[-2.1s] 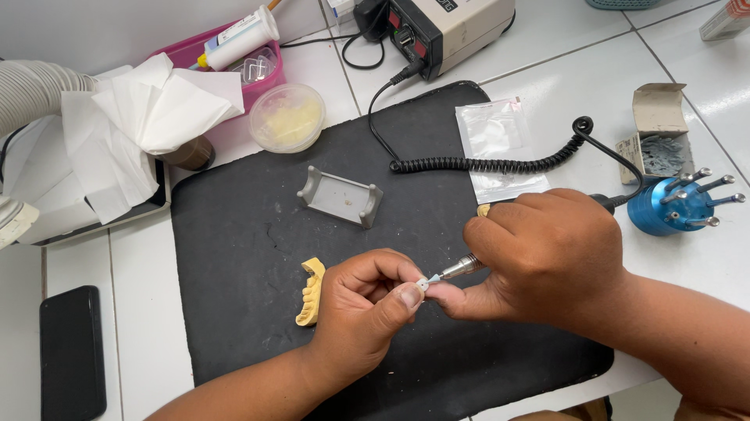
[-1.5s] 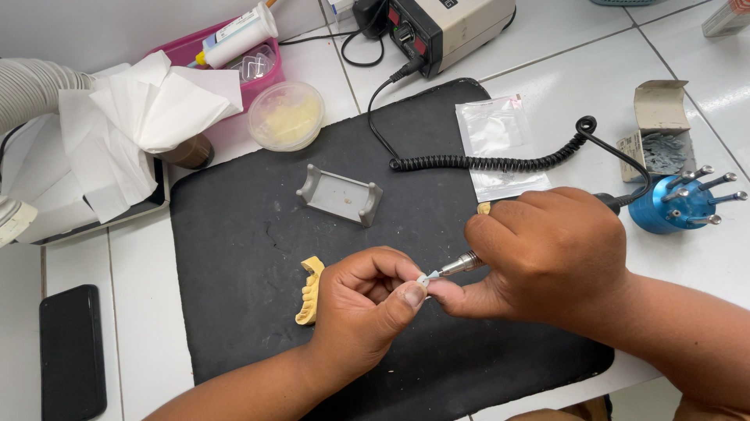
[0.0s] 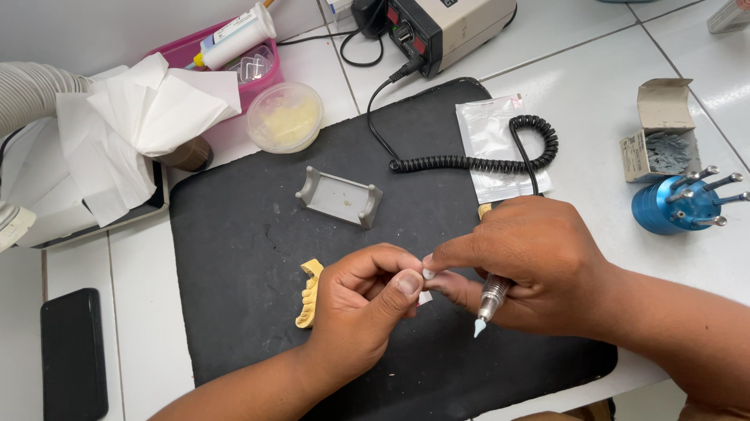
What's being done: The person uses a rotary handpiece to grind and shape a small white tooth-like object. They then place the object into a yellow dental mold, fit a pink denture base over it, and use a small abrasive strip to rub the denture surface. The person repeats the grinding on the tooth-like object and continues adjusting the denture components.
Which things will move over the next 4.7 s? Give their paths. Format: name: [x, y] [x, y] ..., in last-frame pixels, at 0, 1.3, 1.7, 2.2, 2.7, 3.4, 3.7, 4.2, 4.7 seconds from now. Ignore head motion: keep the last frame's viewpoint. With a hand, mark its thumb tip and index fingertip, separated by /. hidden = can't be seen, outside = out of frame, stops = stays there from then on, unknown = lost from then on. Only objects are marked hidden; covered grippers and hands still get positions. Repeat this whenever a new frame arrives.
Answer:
rotary handpiece: [498, 285] [473, 272] stops
small white tooth crown: [428, 274] [423, 292] stops
left hand: [413, 279]/[423, 279] [415, 301]/[418, 292] stops
right hand: [434, 285]/[438, 263] [424, 293]/[503, 264] stops

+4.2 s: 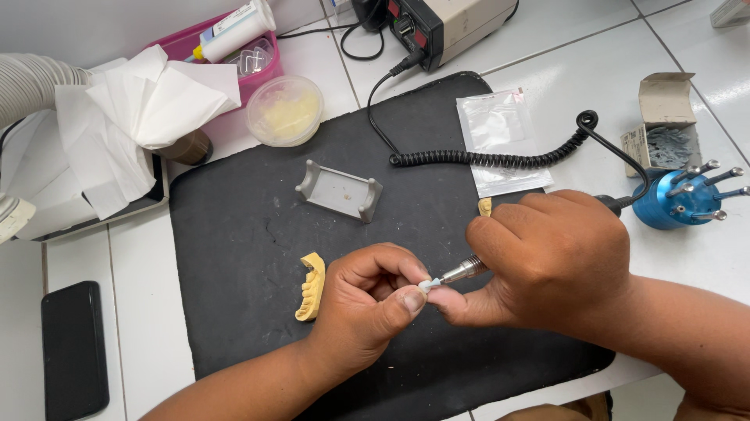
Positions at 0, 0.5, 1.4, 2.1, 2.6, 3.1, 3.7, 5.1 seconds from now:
rotary handpiece: [471, 267] [472, 271] [472, 272] [488, 243] [343, 193] [336, 192] [342, 191] [342, 191]
small white tooth crown: [424, 285] [426, 286] [426, 287] [338, 229] outside outside outside [410, 342]
left hand: [419, 293]/[419, 283] [418, 294]/[422, 287] [418, 294]/[424, 287] [330, 238]/[341, 234] outside outside unknown
right hand: [421, 287]/[512, 264] [422, 285]/[508, 262] [423, 286]/[505, 259] [491, 252]/[491, 239] [340, 224]/[338, 180] [309, 209]/[313, 158] [386, 38]/outside [431, 380]/[411, 374]

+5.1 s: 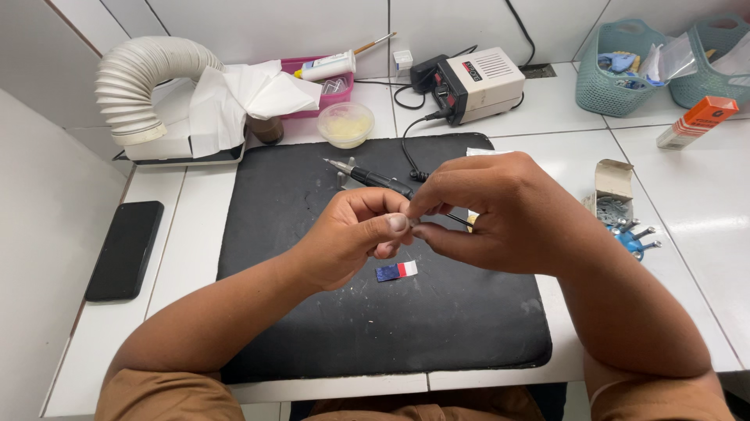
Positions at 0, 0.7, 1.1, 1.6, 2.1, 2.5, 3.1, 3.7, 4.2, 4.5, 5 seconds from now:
small white tooth crown: [411, 220] [698, 158] [617, 172] [422, 207] [397, 193] [381, 184] [371, 193] [370, 190] [366, 184] stops
yellow dental mold: hidden [332, 242] [322, 218] [396, 212] [376, 211] [372, 191] [384, 201] stops
left hand: [405, 217]/[414, 221] [326, 262]/[341, 224] [319, 238]/[320, 204] [384, 206]/[386, 205] [366, 184]/[390, 198] [353, 190]/[389, 175] [366, 211]/[393, 174] [364, 209]/[391, 173] [356, 194]/[392, 184] [350, 195]/[387, 192] [350, 199]/[390, 176]
right hand: [421, 231]/[412, 215] [660, 173]/[656, 175] [600, 222]/[603, 212] [425, 214]/[429, 193] [388, 211]/[392, 198] [384, 192]/[388, 182] [376, 203]/[377, 188] [383, 198]/[376, 183] [380, 206]/[373, 182] [379, 210]/[369, 173] [375, 216]/[370, 173]

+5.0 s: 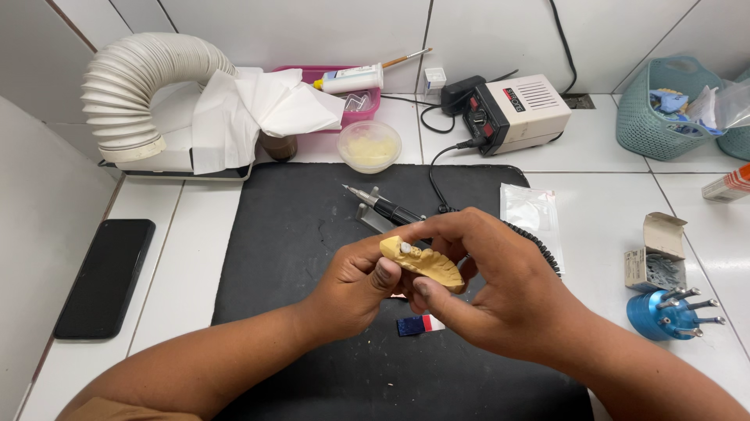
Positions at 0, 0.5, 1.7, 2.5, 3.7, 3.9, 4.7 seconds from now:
small white tooth crown: [405, 247] [399, 245] [388, 258] [403, 255] [393, 224] [393, 220] [399, 228]
yellow dental mold: [423, 262] [417, 245] [406, 262] [429, 258] [409, 243] [409, 239] [414, 245]
left hand: [391, 262]/[431, 228] [399, 267]/[420, 217] [387, 266]/[416, 250] [406, 278]/[432, 247] [384, 245]/[413, 240] [384, 242]/[409, 240] [389, 252]/[407, 243]
right hand: [421, 287]/[418, 235] [431, 264]/[438, 245] [414, 303]/[418, 296] [434, 277]/[455, 247] [425, 287]/[436, 254] [428, 271]/[437, 244] [427, 273]/[422, 234]

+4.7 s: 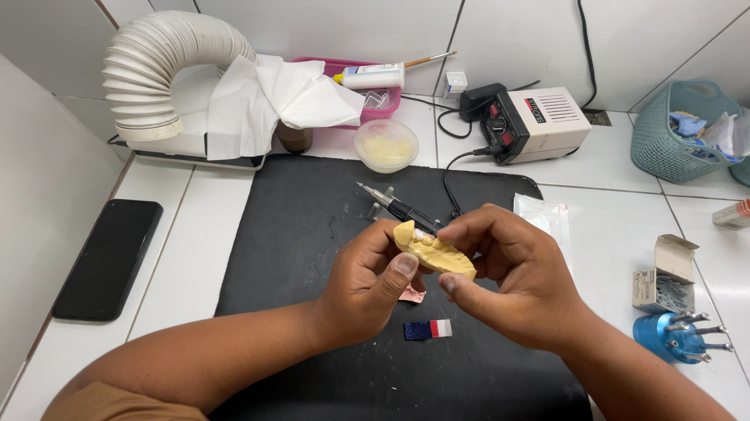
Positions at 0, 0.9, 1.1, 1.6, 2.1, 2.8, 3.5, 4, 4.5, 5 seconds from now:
small white tooth crown: [420, 234] [402, 233] [406, 238] hidden hidden [391, 209] [391, 203] hidden hidden hidden
yellow dental mold: [434, 251] [407, 258] [407, 261] [402, 259] [391, 230] [389, 227] [398, 224] [452, 286] [443, 287] [447, 293]
pink denture base: [411, 295] [411, 295] [411, 295] [411, 295] [411, 295] [403, 294] [488, 286] [499, 258] [472, 284] [459, 279]
left hand: [409, 258]/[426, 249] [398, 232]/[435, 238] [401, 238]/[444, 239] [398, 238]/[438, 238] [384, 210]/[410, 204] [384, 208]/[413, 201] [391, 218]/[396, 194] [443, 291]/[435, 258] [439, 305]/[435, 272] [439, 300]/[432, 267]
right hand: [446, 281]/[443, 241] outside/[536, 404] [566, 397]/[559, 380] [644, 354]/[641, 339] [619, 342]/[619, 330] [422, 312]/[421, 280] [481, 315]/[488, 299] [514, 286]/[528, 275] [471, 320]/[480, 293] [487, 304]/[469, 276]

